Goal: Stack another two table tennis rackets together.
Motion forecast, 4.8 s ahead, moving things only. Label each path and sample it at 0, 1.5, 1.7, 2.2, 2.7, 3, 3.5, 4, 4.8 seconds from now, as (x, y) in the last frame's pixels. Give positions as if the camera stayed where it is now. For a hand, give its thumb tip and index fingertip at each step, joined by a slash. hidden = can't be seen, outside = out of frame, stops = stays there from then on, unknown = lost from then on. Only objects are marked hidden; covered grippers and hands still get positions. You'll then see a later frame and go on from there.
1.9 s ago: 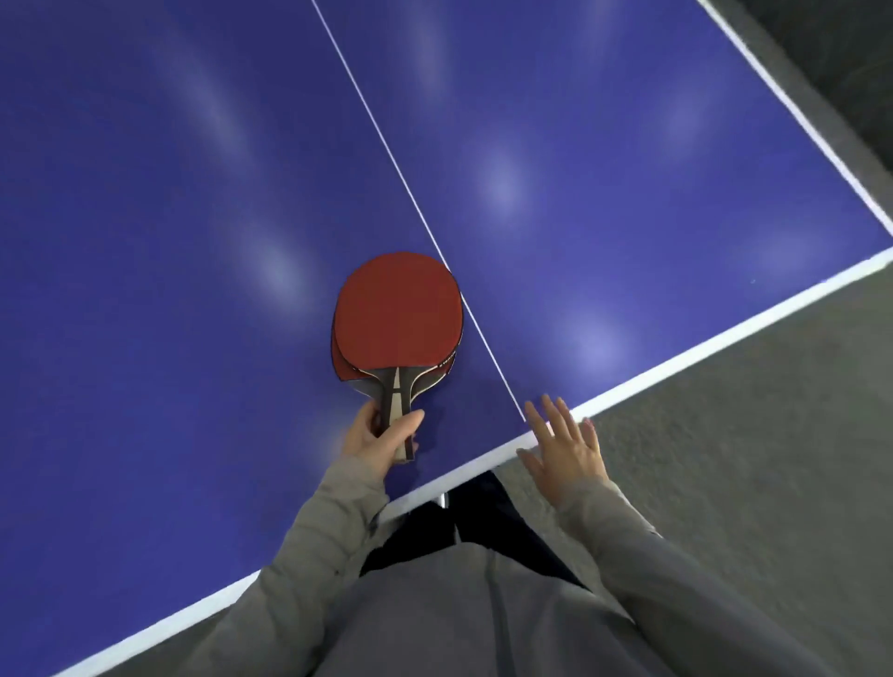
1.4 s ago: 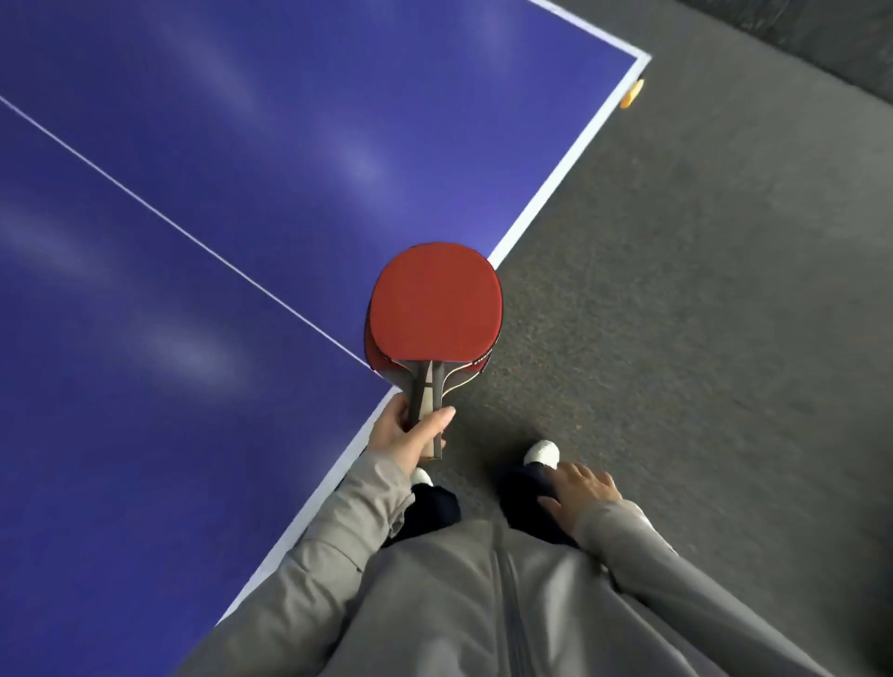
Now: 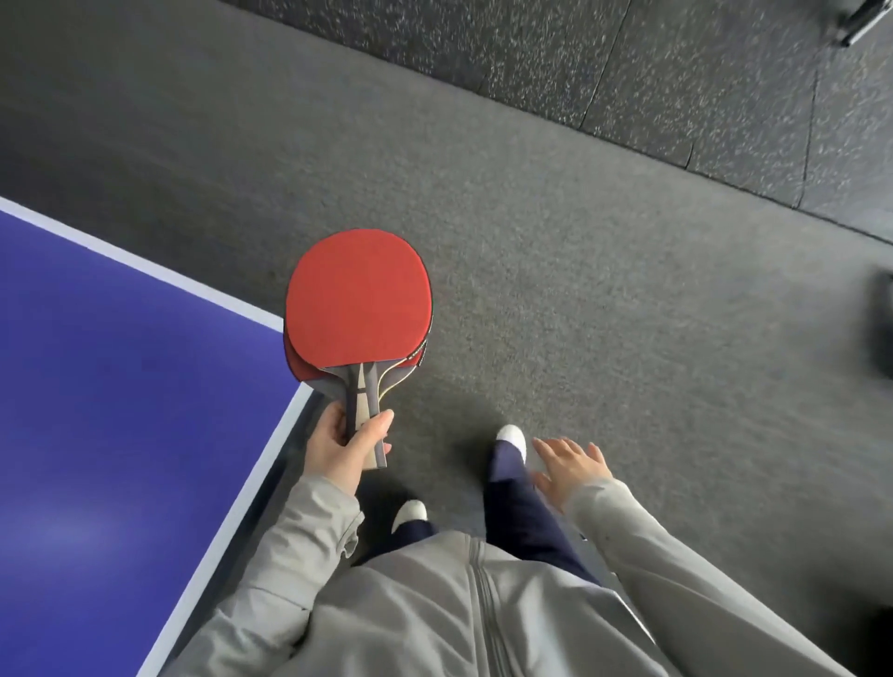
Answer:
stack of red table tennis rackets: (359, 317) outside outside outside outside outside outside outside outside
left hand: (390, 415)/(378, 409) (224, 4)/(228, 30) outside/(192, 6) outside outside outside outside outside outside
right hand: (529, 468)/(533, 434) (348, 73)/(336, 74) (315, 51)/(303, 56) (195, 11)/(193, 17) outside outside outside outside outside

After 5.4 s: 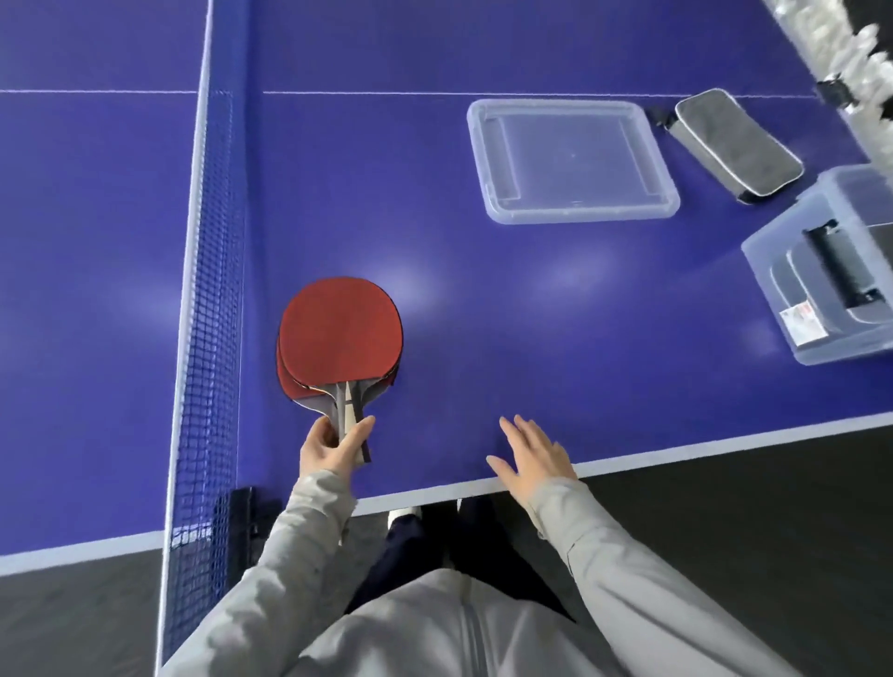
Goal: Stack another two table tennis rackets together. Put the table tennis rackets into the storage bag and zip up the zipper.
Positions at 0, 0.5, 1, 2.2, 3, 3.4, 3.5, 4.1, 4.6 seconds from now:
stack of red table tennis rackets: (340, 345) (321, 345) (321, 349) (304, 351) stops
left hand: (373, 418)/(354, 433) (347, 412)/(328, 426) (346, 419)/(317, 423) (633, 443)/(586, 369) (878, 297)/(830, 245) (875, 198)/(828, 157) (868, 185)/(815, 154) (830, 167)/(800, 191) (818, 173)/(794, 190)
right hand: (492, 453)/(504, 415) (478, 430)/(486, 393) (473, 451)/(485, 393) (687, 467)/(707, 419) outside outside outside (824, 142)/(824, 131) (762, 154)/(776, 144)

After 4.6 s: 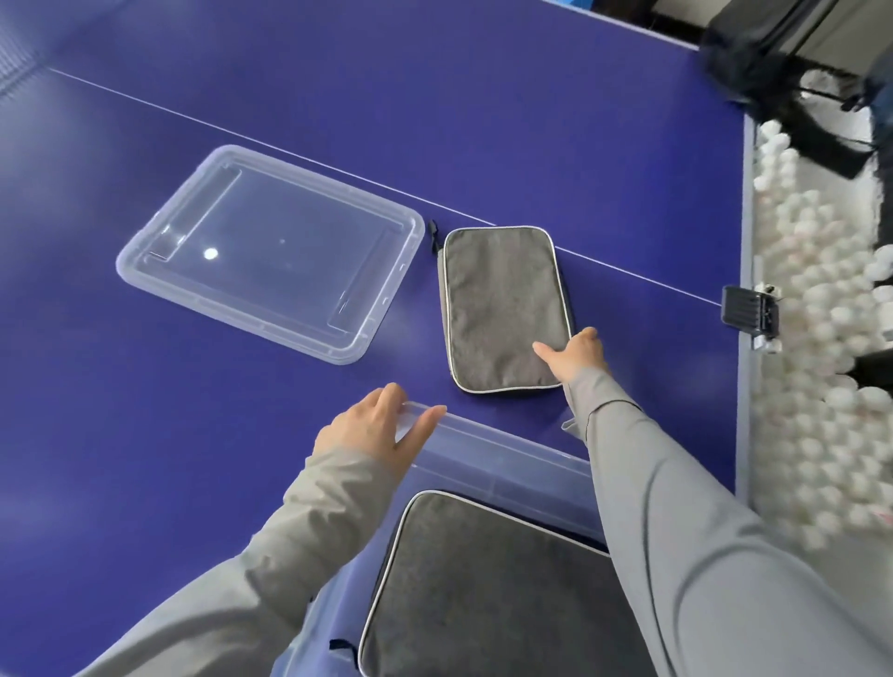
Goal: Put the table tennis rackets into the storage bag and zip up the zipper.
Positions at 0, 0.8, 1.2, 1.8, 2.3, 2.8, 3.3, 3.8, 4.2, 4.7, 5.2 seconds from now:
gray zippered racket bag: (504, 309) (350, 276) outside outside outside outside outside outside outside outside outside
left hand: (435, 402)/(397, 410) (221, 265)/(281, 292) outside outside outside outside outside outside outside outside outside
right hand: (535, 343)/(581, 340) (451, 315)/(497, 304) outside outside outside outside outside outside outside outside (12, 548)/(65, 509)

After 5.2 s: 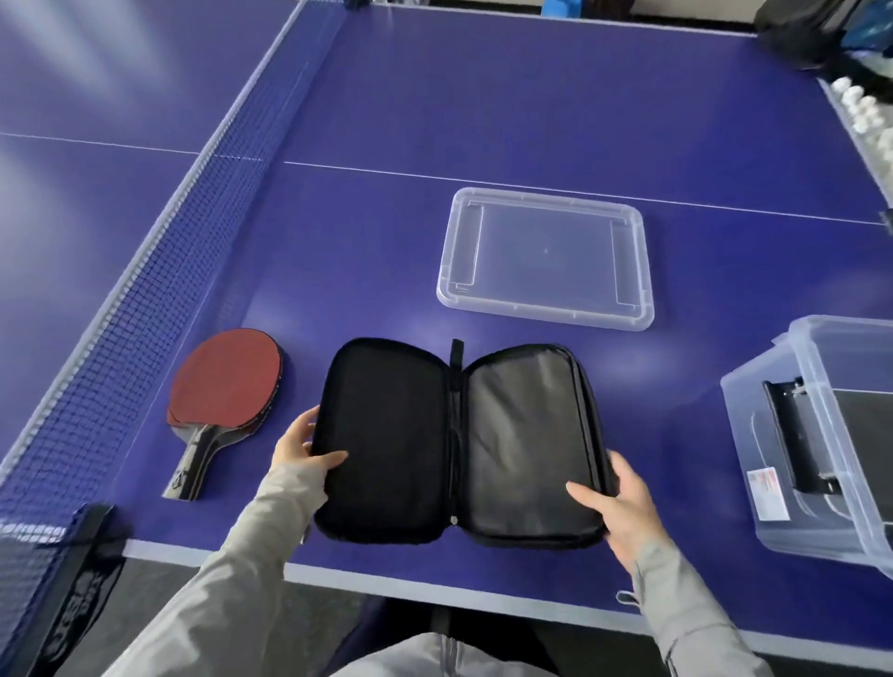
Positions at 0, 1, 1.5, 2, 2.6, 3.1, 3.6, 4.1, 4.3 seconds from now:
stack of red table tennis rackets: (222, 392) (222, 392) (227, 391) (262, 389) (502, 423) (509, 426) stops
gray zippered racket bag: (458, 444) (436, 449) stops
left hand: (343, 463)/(332, 413) (230, 465)/(175, 447) (218, 461)/(197, 474) (258, 468)/(235, 484) (507, 504)/(476, 502) (519, 499)/(489, 501) (468, 504)/(458, 499) (332, 502)/(309, 501) (319, 528)/(309, 490)
right hand: (565, 487)/(575, 457) (540, 508)/(553, 465) (536, 509)/(552, 463) (537, 515)/(551, 461) (550, 526)/(554, 469) (551, 528)/(556, 473) (553, 543)/(562, 485) stops

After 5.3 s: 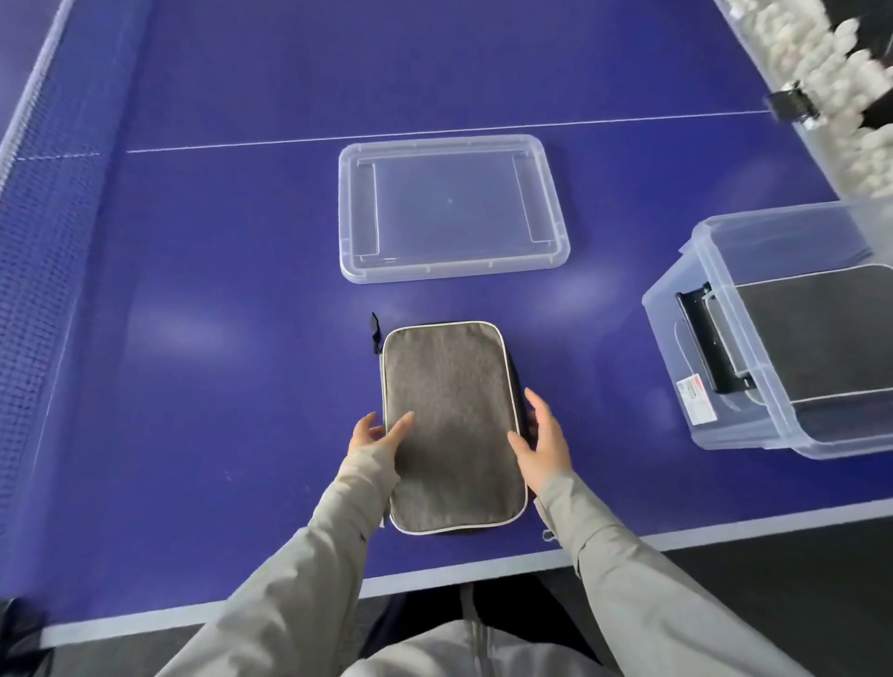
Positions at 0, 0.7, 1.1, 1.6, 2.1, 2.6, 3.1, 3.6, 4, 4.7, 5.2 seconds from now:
gray zippered racket bag: (452, 426) (473, 431) (483, 408) (492, 390) (478, 402) (465, 419) (437, 441) (428, 449) (410, 384) (478, 350) (734, 434)
left hand: (410, 413)/(379, 413) (453, 427)/(424, 422) (463, 405)/(415, 410) (478, 389)/(430, 404) (455, 397)/(414, 403) (436, 423)/(406, 389) (412, 459)/(403, 381) (419, 448)/(420, 371) (372, 390)/(342, 366) (381, 382)/(393, 376) (670, 474)/(621, 370)
right hand: (512, 435)/(524, 395) (543, 425)/(538, 389) (526, 511)/(551, 509) (525, 496)/(532, 506) (591, 458)/(603, 468) (551, 405)/(559, 409) (554, 347)/(559, 342) (487, 346)/(487, 344) (511, 381)/(538, 352) (582, 417)/(600, 390) outside

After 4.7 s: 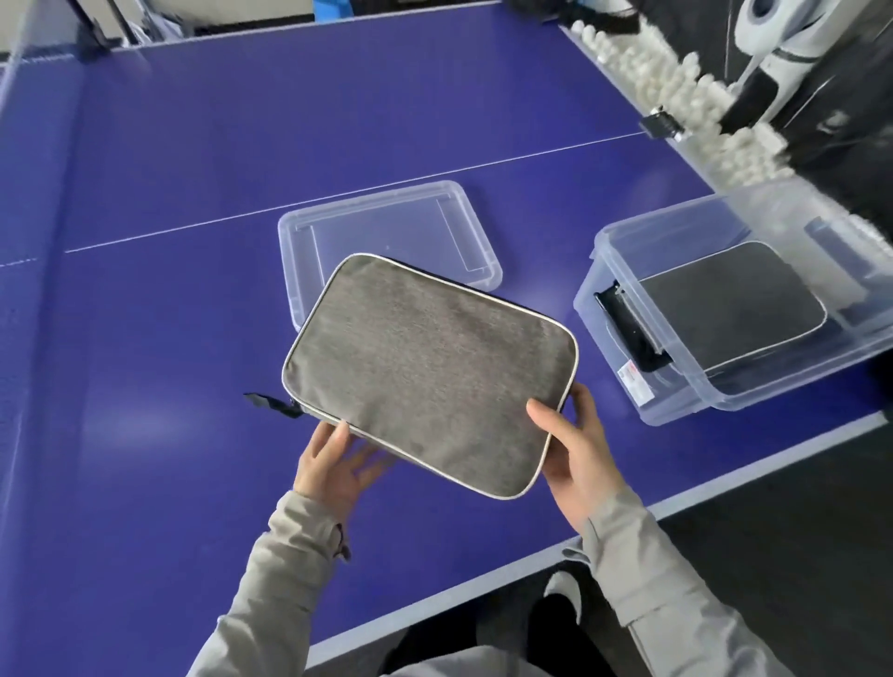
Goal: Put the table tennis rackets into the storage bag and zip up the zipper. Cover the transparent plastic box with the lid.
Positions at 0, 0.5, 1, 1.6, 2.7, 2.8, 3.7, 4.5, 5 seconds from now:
gray zippered racket bag: (431, 374) (646, 400) (759, 325) (710, 301) (690, 294) stops
left hand: (344, 419)/(354, 411) (598, 441)/(548, 364) (736, 366)/(704, 308) (735, 311)/(668, 272) (753, 314)/(694, 280) (760, 314)/(709, 275) (335, 317)/(271, 317) (340, 296)/(286, 304) (334, 277)/(268, 287)
right hand: (524, 411)/(538, 386) (850, 398)/(819, 366) outside (822, 263)/(820, 237) (830, 278)/(837, 220) (822, 265)/(825, 213) (485, 252)/(499, 224) (465, 260)/(491, 233) (474, 229)/(507, 208)

